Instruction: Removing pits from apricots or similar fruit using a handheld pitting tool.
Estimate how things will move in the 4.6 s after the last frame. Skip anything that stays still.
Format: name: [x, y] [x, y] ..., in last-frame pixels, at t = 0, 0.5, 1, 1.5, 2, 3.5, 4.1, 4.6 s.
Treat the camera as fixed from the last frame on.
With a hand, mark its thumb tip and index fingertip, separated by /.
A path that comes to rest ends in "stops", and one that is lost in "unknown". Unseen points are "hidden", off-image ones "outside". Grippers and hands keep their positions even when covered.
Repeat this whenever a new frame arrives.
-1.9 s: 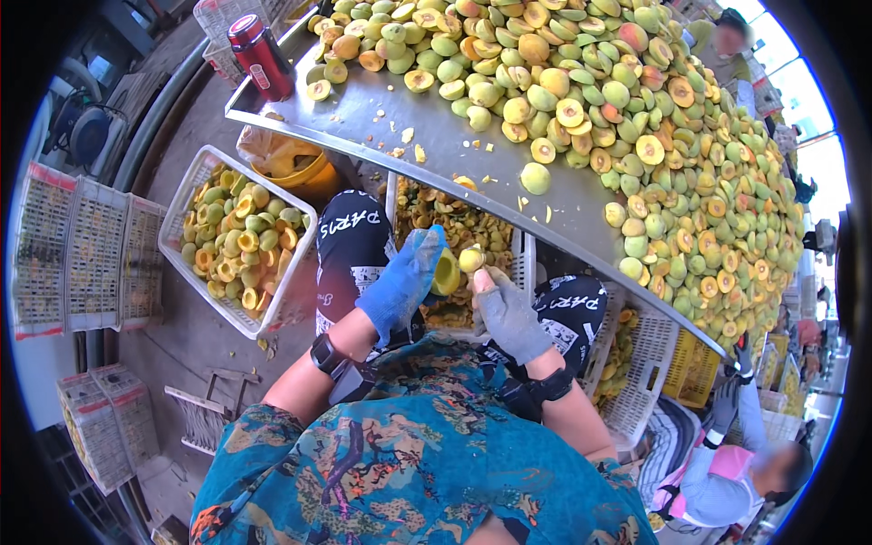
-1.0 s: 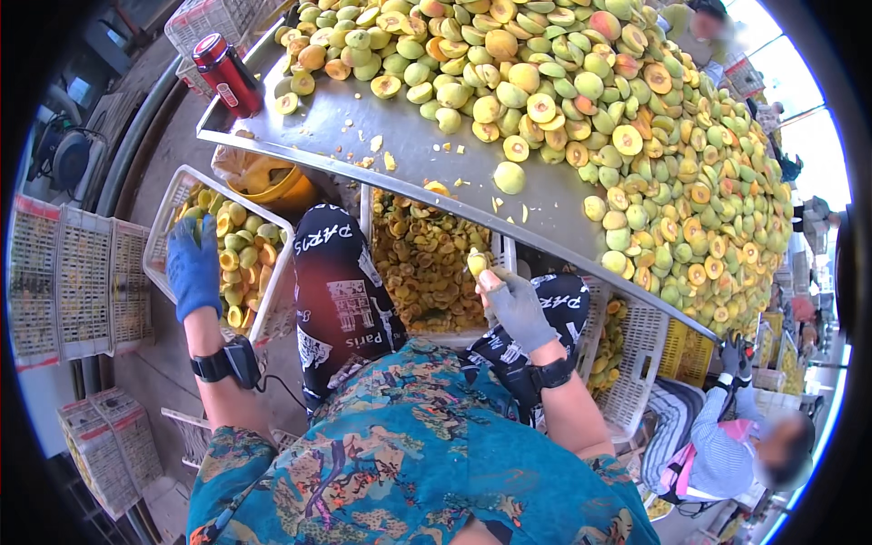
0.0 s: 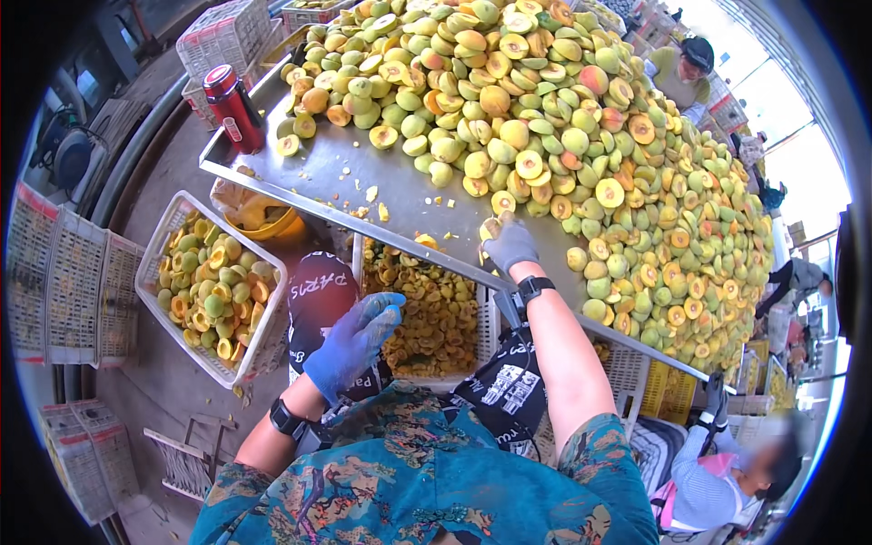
pitting tool with wooden handle: [505, 221] [477, 285] [421, 330] [411, 361] [429, 357] [405, 309] [404, 310] [403, 325]
pale green peach half: [492, 230] [438, 295] [403, 309] [398, 335] [424, 334] [377, 302] [374, 301] [373, 310]
left hand: [390, 311]/[400, 300] [443, 300]/[436, 256] [379, 299]/[406, 275] [388, 306]/[414, 310] [413, 289]/[438, 310] [390, 307]/[378, 279] [372, 299]/[362, 269] [359, 310]/[374, 272]
right hand: [482, 240]/[500, 219] [465, 301]/[443, 306] [405, 351]/[422, 328] [396, 374]/[409, 368] [420, 385]/[427, 392] [401, 325]/[420, 312] [392, 320]/[411, 304] [396, 342]/[397, 342]

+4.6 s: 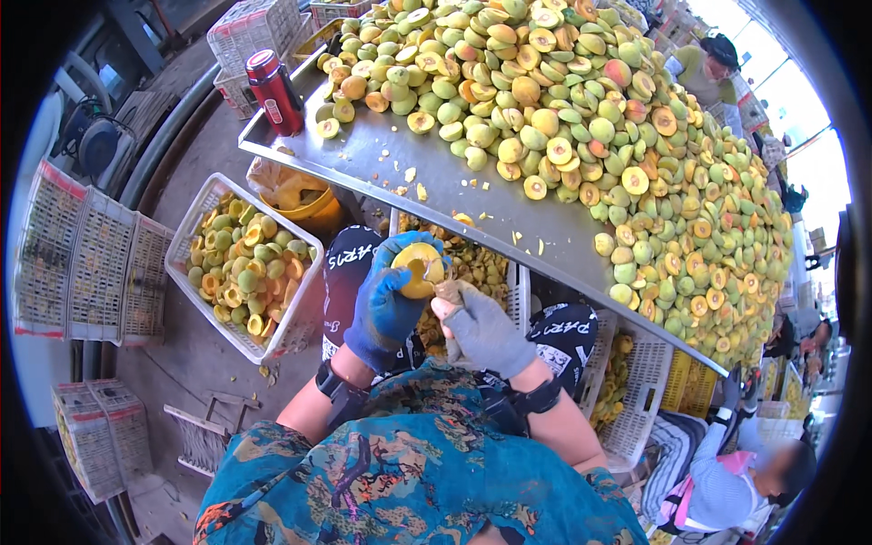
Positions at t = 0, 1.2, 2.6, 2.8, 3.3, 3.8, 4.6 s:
pitting tool with wooden handle: [444, 289] [456, 347] [553, 194] [569, 149] [530, 194] [484, 271] [462, 306]
pale green peach half: [418, 270] [446, 280] [233, 230] hidden hidden hidden hidden
yellow peach half: hidden hidden hidden [556, 152] [504, 214] [471, 244] [460, 275]
left hand: [405, 270]/[417, 238] [430, 247]/[456, 249] [248, 225]/[232, 210] [252, 239]/[232, 222] [472, 209]/[472, 202] [469, 234]/[478, 220] [444, 236]/[473, 248]
right hand: [438, 304]/[436, 307] [479, 342]/[469, 375] [536, 212]/[549, 195] [556, 156]/[568, 144] [512, 214]/[522, 197] [470, 292]/[489, 272] [448, 324]/[455, 311]

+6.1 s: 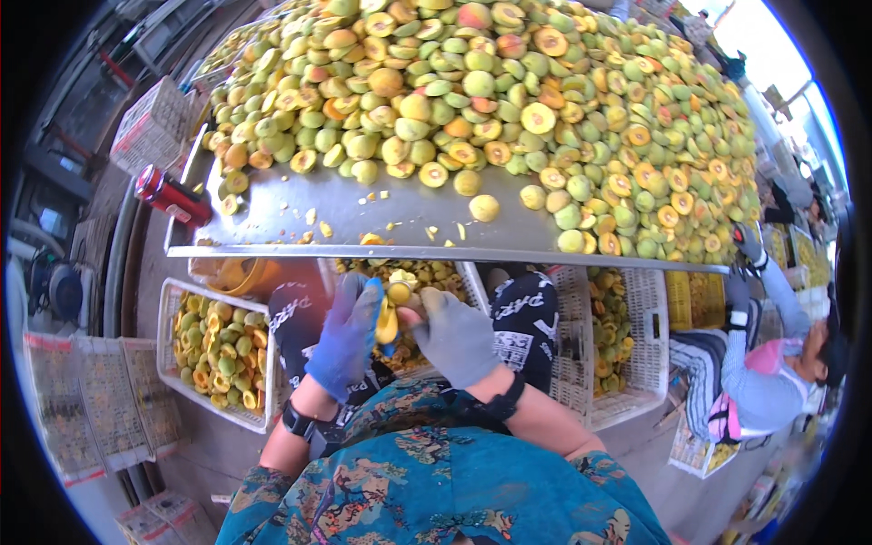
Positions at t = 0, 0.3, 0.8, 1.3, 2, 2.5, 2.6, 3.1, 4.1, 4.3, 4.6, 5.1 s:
pitting tool with wooden handle: [420, 298] [414, 318] hidden hidden [435, 296] [443, 348] [442, 356] [429, 353] [408, 342] [406, 341] [411, 352] [404, 361]
yellow peach half: [386, 322] [247, 270] hidden hidden hidden hidden hidden hidden hidden hidden hidden hidden
yellow-orange peach half: [467, 183] [467, 183] [467, 183] [428, 197] [348, 284] [424, 333] [424, 344] [417, 336] [385, 326] [371, 315] [376, 336] [385, 351]
left hand: [377, 290]/[385, 298] [246, 283]/[237, 276] [414, 195]/[430, 166] [421, 211]/[431, 183] [358, 280]/[364, 266] [398, 326]/[423, 297] [403, 342]/[424, 308] [399, 336]/[417, 312] [375, 320]/[388, 301] [366, 311]/[371, 288] [347, 321]/[376, 301] [351, 334]/[386, 317]
right hand: [407, 312]/[434, 303] [409, 329]/[425, 321] [398, 322]/[395, 309] [391, 314]/[396, 304] [425, 316]/[425, 317] [427, 372]/[443, 343] [425, 377]/[441, 350] [418, 376]/[425, 354] [398, 353]/[416, 344] [404, 361]/[419, 347] [401, 372]/[411, 349] [393, 383]/[401, 360]

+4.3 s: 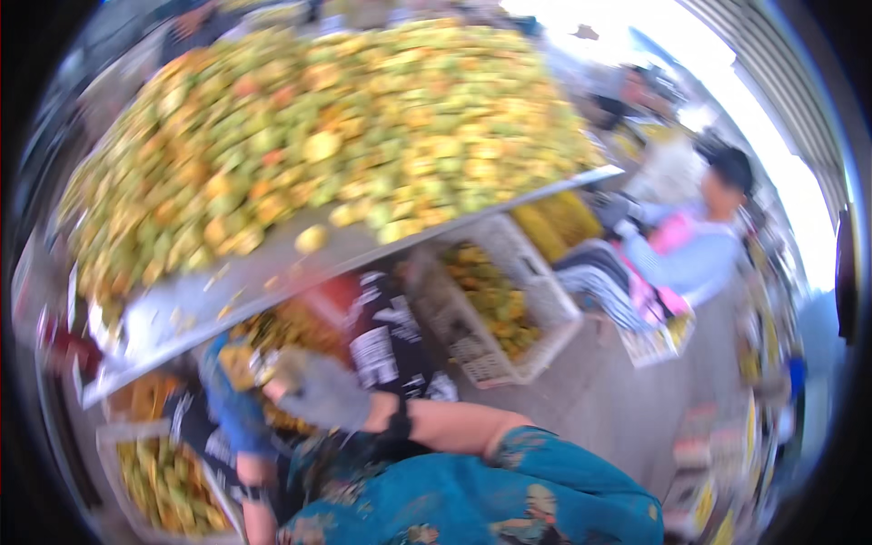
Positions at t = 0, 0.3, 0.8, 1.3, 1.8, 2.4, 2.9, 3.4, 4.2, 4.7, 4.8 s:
pitting tool with wooden handle: [268, 371] [279, 380] [278, 391] [287, 406] [284, 403] [275, 355] [268, 365] [260, 356] [264, 355] hidden hidden
yellow-orange peach half: [238, 365] [241, 375] [249, 382] [258, 387] [246, 368] [250, 363] [232, 377] [222, 364] hidden hidden hidden
left hand: [231, 363]/[229, 342] [212, 369]/[231, 346] [214, 374]/[239, 353] [230, 363]/[268, 368] [218, 348]/[246, 344] [228, 360]/[231, 335] [226, 369]/[218, 353] [229, 369]/[206, 348] [110, 374]/[102, 372] [123, 273]/[120, 274] [131, 278]/[127, 280]
right hand: [275, 389]/[283, 371] [280, 401]/[280, 378] [279, 414]/[276, 392] [287, 425]/[292, 415] [286, 420]/[289, 410] [263, 373]/[269, 369] [271, 388]/[269, 356] [265, 379]/[258, 347] [261, 350]/[269, 368] [257, 305]/[257, 328] [260, 296]/[262, 322]

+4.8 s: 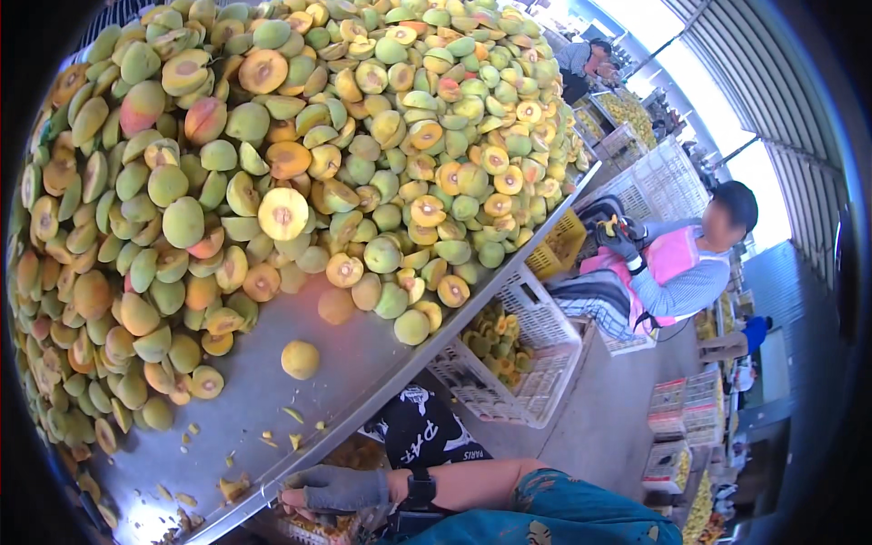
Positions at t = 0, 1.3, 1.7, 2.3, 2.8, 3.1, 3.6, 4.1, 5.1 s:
pitting tool with wooden handle: hidden hidden hidden [322, 494] [369, 448] [380, 445] [400, 439] hidden hidden
left hand: [79, 417]/[75, 416] [264, 373]/[246, 360] [282, 369]/[261, 353] [179, 404]/[161, 393] [294, 236]/[289, 204] [279, 211]/[266, 189] [282, 346]/[254, 332] [248, 188]/[249, 151] [300, 476]/[285, 431]
right hand: [281, 494]/[294, 510] [319, 510]/[304, 511] [319, 513]/[317, 521] [340, 501]/[331, 514] [371, 430]/[357, 453] [379, 410]/[363, 437] [404, 425]/[387, 447] [382, 421]/[368, 453] [386, 427]/[361, 450]

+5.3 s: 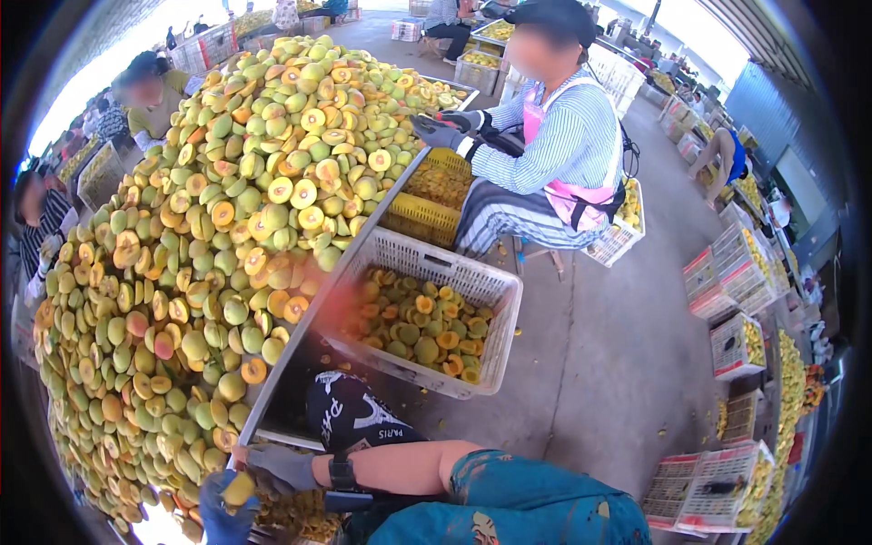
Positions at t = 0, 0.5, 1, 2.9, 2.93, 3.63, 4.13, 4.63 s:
pitting tool with wooden handle: hidden [267, 485] [288, 527] [277, 530] [280, 528] [282, 519] [267, 523] [259, 514]
orange-fleshed peach half: [238, 488] [249, 501] [243, 521] outside outside hidden hidden hidden
left hand: [249, 502]/[227, 476] [261, 515]/[227, 495] [248, 526]/[233, 514] outside outside [191, 519]/[180, 513] [165, 502]/[160, 498] [168, 521]/[168, 498]
right hand: [236, 448]/[247, 475] [249, 486]/[248, 489] [292, 544]/[291, 533] [273, 533]/[300, 533] [279, 535]/[295, 526] [283, 538]/[283, 523] [268, 541]/[270, 528] [270, 537]/[263, 522]

